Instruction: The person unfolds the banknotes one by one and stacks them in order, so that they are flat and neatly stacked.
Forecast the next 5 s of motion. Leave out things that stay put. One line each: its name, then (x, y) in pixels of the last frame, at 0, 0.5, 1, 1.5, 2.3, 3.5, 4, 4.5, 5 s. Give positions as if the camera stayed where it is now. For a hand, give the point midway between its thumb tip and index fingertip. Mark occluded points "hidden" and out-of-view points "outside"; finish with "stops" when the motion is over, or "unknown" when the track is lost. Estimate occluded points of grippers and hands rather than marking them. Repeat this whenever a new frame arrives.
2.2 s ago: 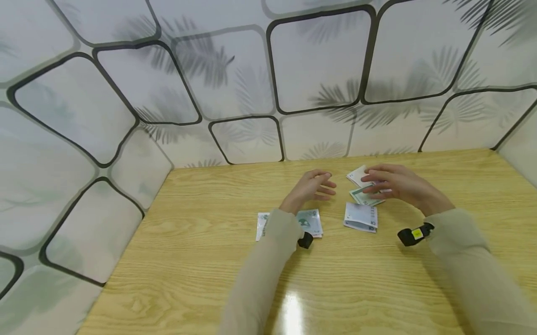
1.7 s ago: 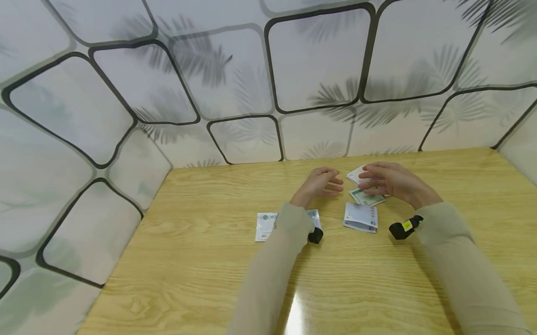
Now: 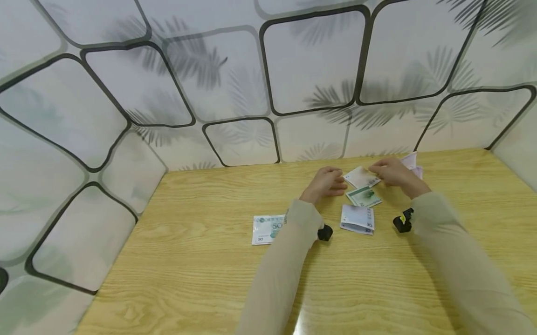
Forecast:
pinkish-brown 20 banknote: (361, 177) (357, 179) (354, 174) (356, 159) (349, 177) (347, 172) (345, 173) (339, 174) (332, 180)
left hand: (341, 171) (343, 171) (341, 170) (338, 168) (338, 167) (337, 163) (319, 162) (312, 167) (303, 170)
right hand: (369, 168) (363, 167) (362, 169) (363, 157) (351, 165) (346, 161) (361, 162) (362, 164) (356, 171)

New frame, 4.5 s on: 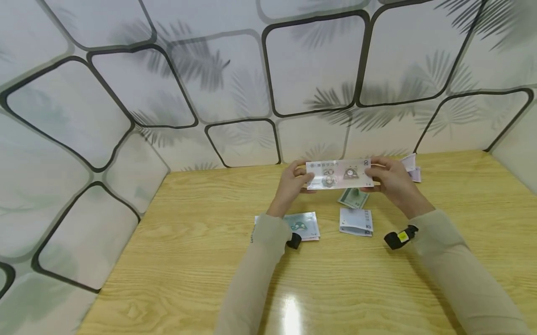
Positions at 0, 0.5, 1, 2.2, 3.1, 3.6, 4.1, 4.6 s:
pinkish-brown 20 banknote: (339, 174) (332, 180) (327, 180) (311, 190) (302, 196) (298, 203) (290, 213) (287, 218)
left hand: (313, 168) (304, 171) (297, 172) (279, 184) (270, 189) (266, 195) (260, 203) (261, 208)
right hand: (362, 165) (356, 171) (354, 175) (340, 184) (331, 191) (325, 198) (316, 201) (313, 205)

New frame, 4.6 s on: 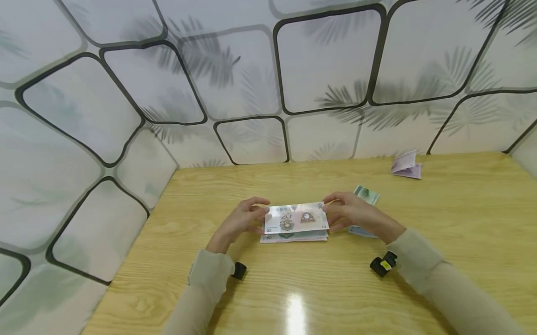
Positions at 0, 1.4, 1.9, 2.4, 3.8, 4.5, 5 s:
left hand: (268, 207) (265, 209) (258, 199) (280, 189) (329, 186) (349, 202) (359, 217)
right hand: (322, 205) (321, 210) (340, 184) (363, 176) (383, 187) (382, 196) (380, 199)

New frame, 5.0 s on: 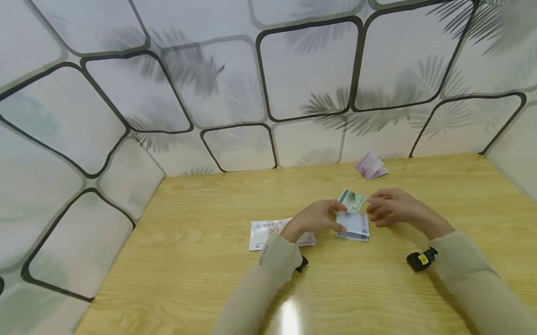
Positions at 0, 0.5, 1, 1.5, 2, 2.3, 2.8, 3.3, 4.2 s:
blue 10 banknote: (354, 226) (356, 226) (354, 226) (359, 217) (355, 209) (352, 208) (345, 203) (343, 199) (338, 198)
left hand: (345, 220) (352, 226) (352, 211) (336, 195) (326, 191) (323, 191) (314, 190) (313, 190) (309, 195)
right hand: (365, 201) (367, 201) (366, 202) (362, 203) (365, 208) (365, 206) (367, 201) (367, 195) (365, 190)

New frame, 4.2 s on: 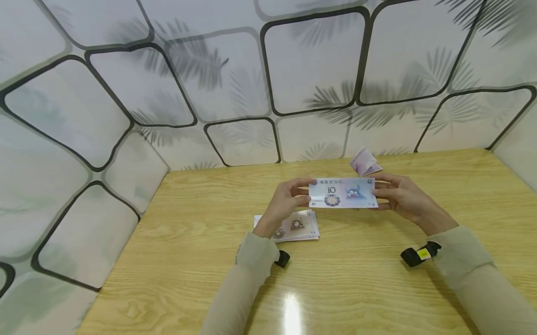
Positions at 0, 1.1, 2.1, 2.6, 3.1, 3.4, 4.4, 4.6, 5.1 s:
blue 10 banknote: (342, 193) (329, 194) (310, 197) (299, 202) (290, 210) (289, 214) (286, 221) (288, 222) (284, 224)
left hand: (313, 190) (298, 189) (279, 194) (269, 200) (262, 208) (259, 208) (257, 211) stops
right hand: (369, 186) (353, 184) (332, 187) (321, 192) (313, 200) (311, 203) (309, 209) stops

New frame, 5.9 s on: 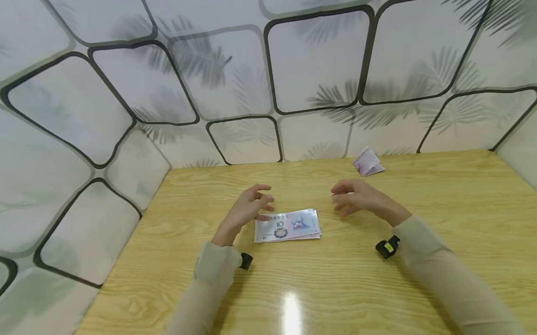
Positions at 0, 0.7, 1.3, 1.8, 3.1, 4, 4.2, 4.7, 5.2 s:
purple 5 banknote: (368, 163) (368, 163) (368, 163) (368, 163) (368, 163) (361, 162) (356, 160) (354, 163) (354, 167)
left hand: (270, 192) (304, 182) (322, 176) (333, 172) (355, 167) (352, 160) (350, 160) (340, 161) (333, 165)
right hand: (332, 196) (371, 179) (392, 172) (392, 167) (384, 161) (371, 161) (369, 159) (373, 160) (374, 162)

